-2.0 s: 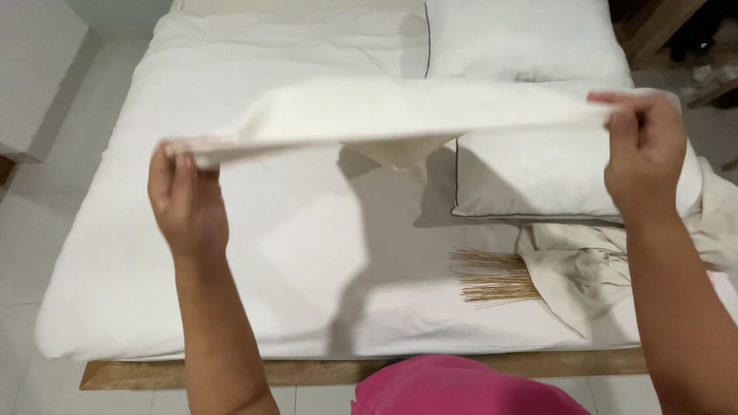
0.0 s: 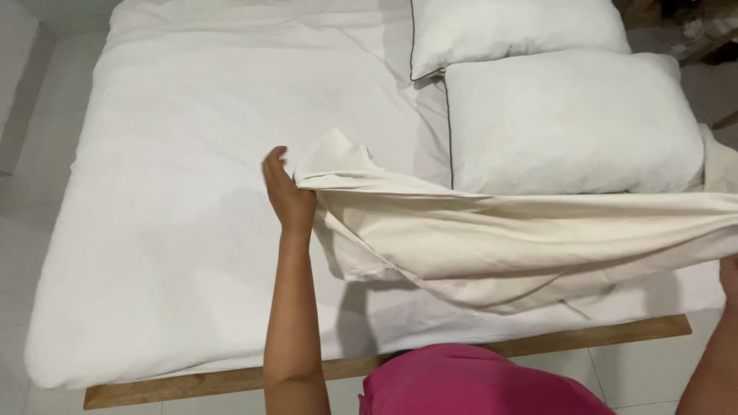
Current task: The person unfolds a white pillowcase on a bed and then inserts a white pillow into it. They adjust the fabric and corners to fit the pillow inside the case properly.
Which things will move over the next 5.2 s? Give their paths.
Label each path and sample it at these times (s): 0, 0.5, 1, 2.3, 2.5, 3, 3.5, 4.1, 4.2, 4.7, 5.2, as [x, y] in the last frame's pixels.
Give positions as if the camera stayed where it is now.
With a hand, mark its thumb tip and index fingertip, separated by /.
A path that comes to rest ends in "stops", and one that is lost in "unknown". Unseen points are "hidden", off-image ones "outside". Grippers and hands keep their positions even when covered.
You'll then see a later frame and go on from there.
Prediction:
cream pillowcase: [496, 242] [443, 254] [458, 248] [466, 277] [480, 269] [503, 253] [498, 265] [511, 275] [513, 273] [511, 269] [545, 288]
left hand: [305, 170]/[293, 155] [454, 222]/[453, 196] [404, 206]/[416, 197] [481, 246]/[485, 244] [446, 227]/[440, 222] [377, 205]/[389, 203] [500, 231]/[507, 208] [475, 224]/[486, 220] [480, 236]/[488, 216] [477, 231]/[487, 222] [532, 305]/[545, 274]

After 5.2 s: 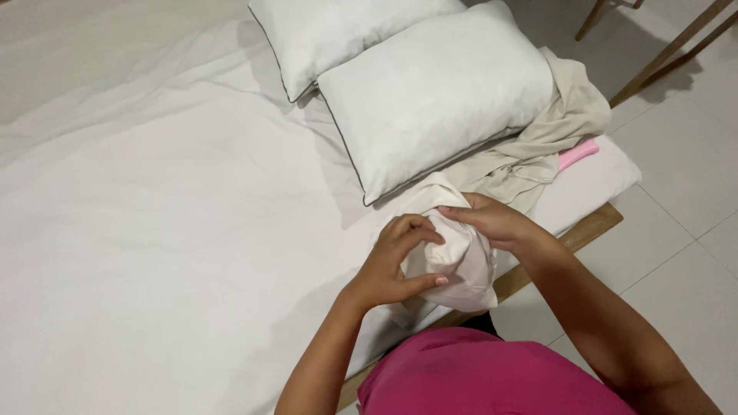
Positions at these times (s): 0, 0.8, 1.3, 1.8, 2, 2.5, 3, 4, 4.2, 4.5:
cream pillowcase: [452, 251] [443, 236] [440, 232] [400, 220] [404, 212] [351, 245] [165, 108] [289, 245] [296, 251] [287, 248]
left hand: [440, 275]/[440, 243] [389, 171]/[391, 174] [461, 151]/[459, 152] [265, 149]/[264, 150] [214, 196]/[215, 200] [180, 238]/[185, 237] outside [288, 382]/[287, 383] [317, 367]/[304, 362] [351, 299]/[341, 293]
right hand: [444, 208]/[431, 210] [526, 199]/[544, 186] [422, 284]/[441, 254] [530, 194]/[534, 184] [610, 152]/[605, 156] [394, 139]/[399, 151] [394, 11]/[378, 19] [441, 239]/[435, 238] [442, 260]/[442, 259] [450, 212]/[448, 215]

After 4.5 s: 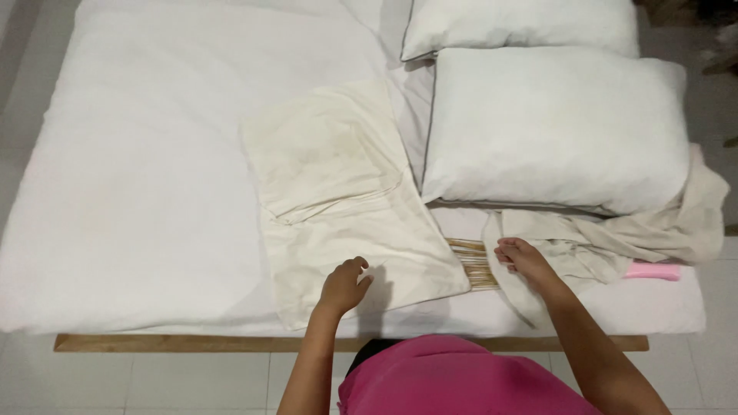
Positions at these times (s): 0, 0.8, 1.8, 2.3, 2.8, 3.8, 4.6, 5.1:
crumpled beige pillowcase: [605, 242] [605, 242] [666, 250] outside [594, 187] [130, 205] [170, 189] [170, 189]
white pillow with dark piping: [556, 127] [542, 92] [535, 184] [574, 189] [492, 215] [507, 208] [500, 208] [513, 199]
left hand: [370, 279]/[363, 269] [414, 270]/[412, 272] [450, 239]/[397, 242] [567, 252]/[552, 227] [578, 252]/[575, 233] [110, 209]/[58, 209] [393, 226]/[379, 241] [365, 189]/[367, 183]
right hand: [502, 243]/[498, 244] [542, 113]/[537, 117] [656, 254]/[693, 236] outside [680, 128]/[666, 105] [388, 255]/[390, 238] [485, 282]/[495, 244] [513, 244]/[510, 231]

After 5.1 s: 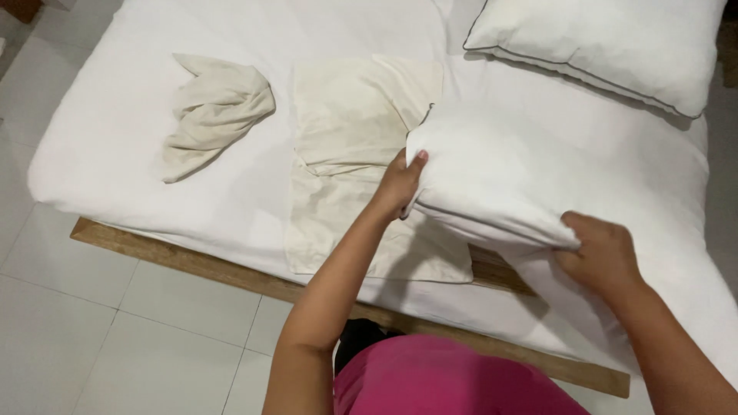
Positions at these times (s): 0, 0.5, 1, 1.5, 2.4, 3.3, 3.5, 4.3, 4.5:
cream pillowcase: [355, 167] [355, 167] [379, 130] [386, 139] [395, 111] [380, 108] [385, 104] [369, 147] [361, 155]
white pillow with dark piping: [565, 207] [475, 263] [456, 258] [470, 243] [476, 233] [471, 250] [477, 249] [462, 247] [453, 248]
left hand: [423, 155]/[424, 152] [367, 205]/[364, 204] [352, 185]/[349, 176] [379, 151]/[381, 149] [373, 161]/[390, 132] [396, 156]/[394, 156] [368, 138]/[369, 133] [294, 196]/[290, 186] [305, 196]/[314, 196]
right hand: [553, 247]/[554, 235] [446, 202]/[454, 194] [480, 169]/[487, 191] [500, 174]/[507, 184] [408, 162]/[425, 154] [421, 158]/[435, 156] [429, 151]/[438, 152] [469, 136]/[475, 156] [442, 142]/[456, 139]

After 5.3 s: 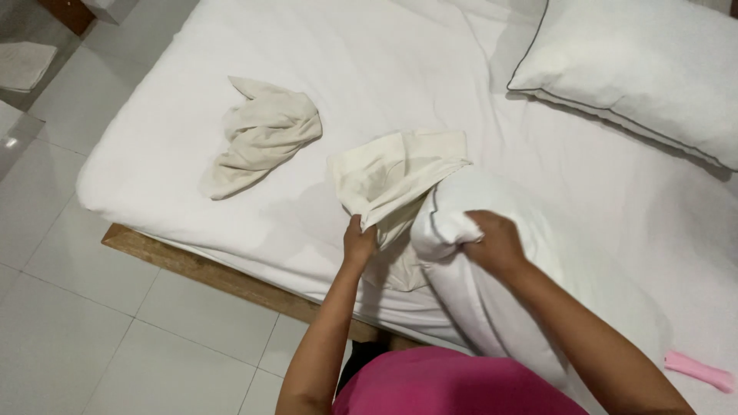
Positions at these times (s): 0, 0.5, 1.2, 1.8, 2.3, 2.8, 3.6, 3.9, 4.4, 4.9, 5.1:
cream pillowcase: [392, 190] [411, 174] [409, 188] [418, 213] [399, 209] [394, 186] [475, 147] [456, 155] [466, 167] [447, 168] [467, 189]
white pillow with dark piping: [530, 282] [519, 275] [534, 278] [556, 301] [520, 301] [525, 284] [537, 294] [522, 302] [541, 318] [563, 329] [546, 328]
left hand: [372, 225]/[370, 218] [380, 231]/[380, 220] [407, 264]/[395, 254] [468, 234]/[463, 236] [423, 267]/[416, 257] [449, 165]/[451, 153] [435, 151]/[435, 134] [453, 193]/[456, 181] [452, 204]/[451, 193] [484, 187]/[480, 186] [519, 231]/[511, 230]
right hand: [456, 243]/[456, 218] [402, 283]/[391, 245] [427, 278]/[417, 245] [443, 289]/[468, 247] [495, 212]/[507, 221] [520, 239]/[534, 229] [439, 220]/[457, 170] [439, 206]/[452, 176] [477, 255]/[507, 200] [444, 253]/[469, 208] [439, 240]/[447, 221]

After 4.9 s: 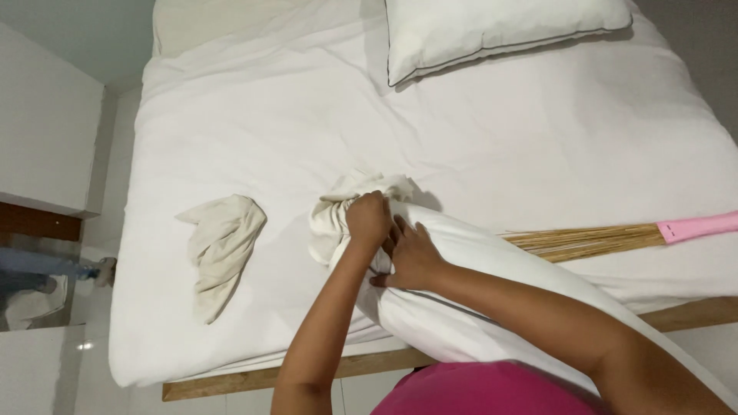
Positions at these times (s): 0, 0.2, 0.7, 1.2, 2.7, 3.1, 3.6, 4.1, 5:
cream pillowcase: [346, 207] [363, 219] [350, 222] [361, 233] [382, 178] [396, 215] [402, 178] [418, 190] [418, 190]
white pillow with dark piping: [507, 297] [514, 296] [509, 306] [499, 311] [549, 276] [584, 256] [566, 228] [558, 204] [557, 221]
left hand: [386, 205]/[383, 205] [424, 231]/[421, 232] [411, 217]/[403, 208] [429, 256]/[427, 247] [417, 212]/[409, 207] [474, 248]/[471, 243] [387, 232]/[384, 226] [454, 241]/[449, 232] [449, 250]/[439, 239]
right hand: [373, 283]/[379, 231] [381, 266]/[385, 244] [413, 292]/[416, 240] [427, 281]/[431, 261] [441, 231]/[439, 194] [471, 220]/[465, 197] [461, 248]/[457, 208] [470, 223]/[466, 194] [481, 252]/[473, 217]

